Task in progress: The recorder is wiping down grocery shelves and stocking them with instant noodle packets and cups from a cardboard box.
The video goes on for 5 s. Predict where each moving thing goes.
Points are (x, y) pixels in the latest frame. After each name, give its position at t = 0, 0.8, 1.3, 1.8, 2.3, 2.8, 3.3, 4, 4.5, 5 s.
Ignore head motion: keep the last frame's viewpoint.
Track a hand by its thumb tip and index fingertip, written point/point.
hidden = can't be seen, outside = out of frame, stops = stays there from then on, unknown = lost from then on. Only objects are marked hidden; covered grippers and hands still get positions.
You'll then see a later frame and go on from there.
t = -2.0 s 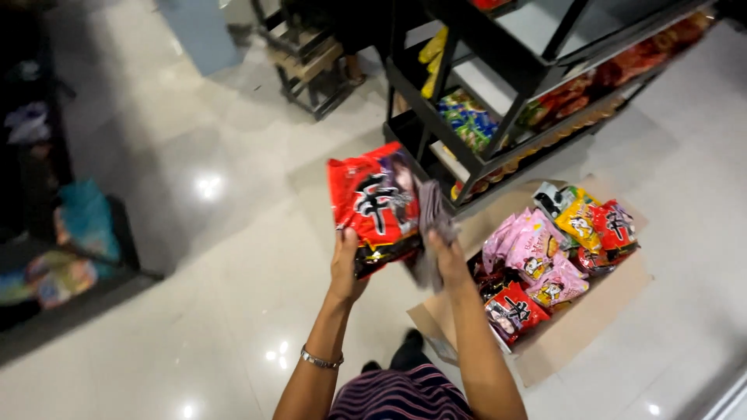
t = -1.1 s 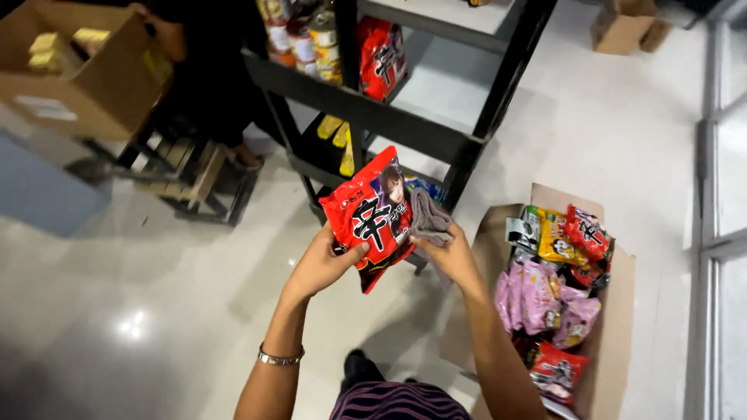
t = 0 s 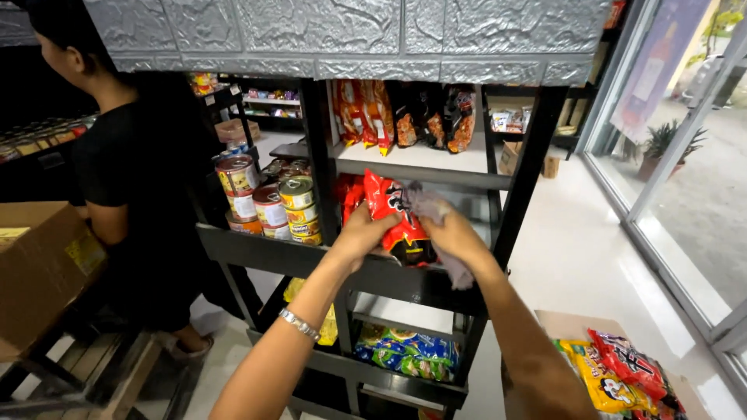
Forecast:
gray cleaning cloth: (434, 222) (397, 225) (406, 222) (402, 235) outside outside outside outside outside hidden
red Shin Ramyun packet: (394, 217) (375, 210) (378, 218) (379, 224) (390, 224) stops
left hand: (400, 217)/(395, 206) (387, 245)/(378, 219) (393, 256)/(361, 222) (401, 266)/(365, 227) outside outside outside outside outside outside
right hand: (421, 219)/(418, 197) (389, 250)/(406, 214) (405, 229)/(417, 201) (408, 252)/(408, 214) outside outside outside outside unknown

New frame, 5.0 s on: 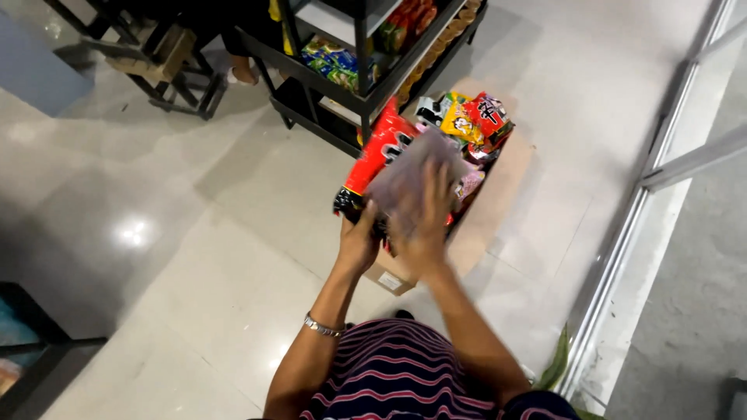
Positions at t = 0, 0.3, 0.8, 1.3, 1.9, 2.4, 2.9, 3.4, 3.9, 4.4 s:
gray cleaning cloth: (414, 177) (471, 180) (417, 170) (317, 122) (214, 148) (293, 119) (336, 36) outside outside outside
red Shin Ramyun packet: (379, 169) (407, 188) (372, 148) (307, 172) (168, 145) (243, 69) (267, 15) outside outside outside
left hand: (369, 204)/(368, 188) (373, 194)/(381, 175) (394, 188)/(365, 153) (280, 178)/(309, 180) (133, 159)/(173, 135) (199, 76)/(225, 64) (258, 48)/(260, 25) outside outside outside
right hand: (399, 207)/(421, 170) (447, 189)/(449, 141) (428, 171)/(417, 160) (317, 140)/(314, 104) (213, 177)/(222, 138) (274, 132)/(286, 100) (316, 43)/(335, 35) outside outside outside

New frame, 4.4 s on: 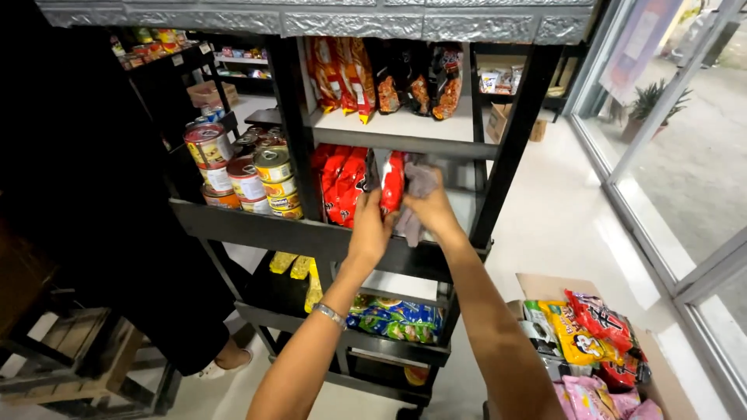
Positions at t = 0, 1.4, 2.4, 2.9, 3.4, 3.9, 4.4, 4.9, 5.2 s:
gray cleaning cloth: (416, 196) outside outside outside outside hidden hidden hidden hidden
left hand: (396, 214)/(385, 190) outside outside outside outside unknown
right hand: (404, 195)/(412, 166) outside outside outside outside unknown

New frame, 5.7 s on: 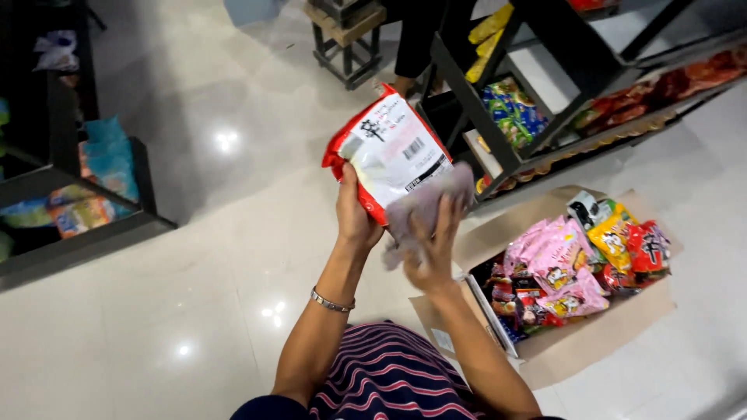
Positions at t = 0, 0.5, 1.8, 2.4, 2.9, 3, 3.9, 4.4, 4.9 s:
gray cleaning cloth: (430, 208) (456, 191) (534, 47) outside (620, 19) (614, 21) (607, 16) (540, 146) (520, 309)
red Shin Ramyun packet: (389, 155) (429, 144) (510, 50) outside outside outside (606, 2) (606, 2) hidden
left hand: (341, 165)/(370, 145) (408, 151)/(420, 137) (481, 63)/(495, 55) outside (597, 13)/outside (593, 7)/outside outside (537, 125)/(558, 106) (520, 258)/(518, 259)
right hand: (404, 239)/(414, 207) (420, 216)/(460, 182) (523, 64)/(553, 30) (587, 6)/outside (617, 5)/outside (610, 8)/(645, 1) (604, 18)/(629, 4) (531, 156)/(543, 159) (536, 310)/(534, 313)

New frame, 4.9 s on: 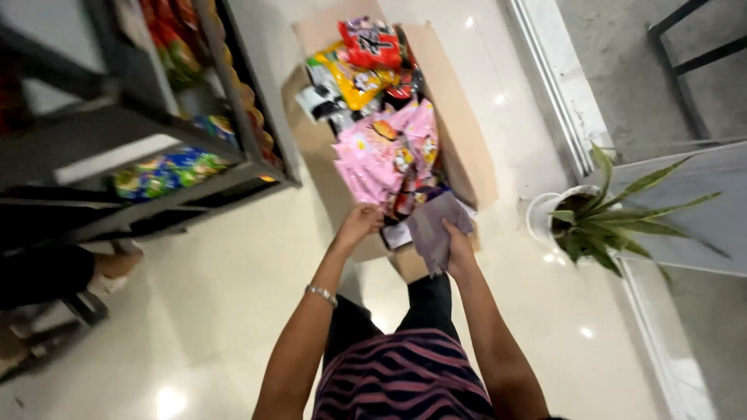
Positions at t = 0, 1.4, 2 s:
gray cleaning cloth: (439, 229) (504, 209) (460, 336)
red and black noodle packet: hidden (437, 215) (441, 342)
left hand: (380, 210)/(378, 205) (419, 222)/(409, 220) (429, 362)/(407, 323)
right hand: (444, 217)/(442, 209) (500, 213)/(497, 203) (478, 366)/(451, 331)

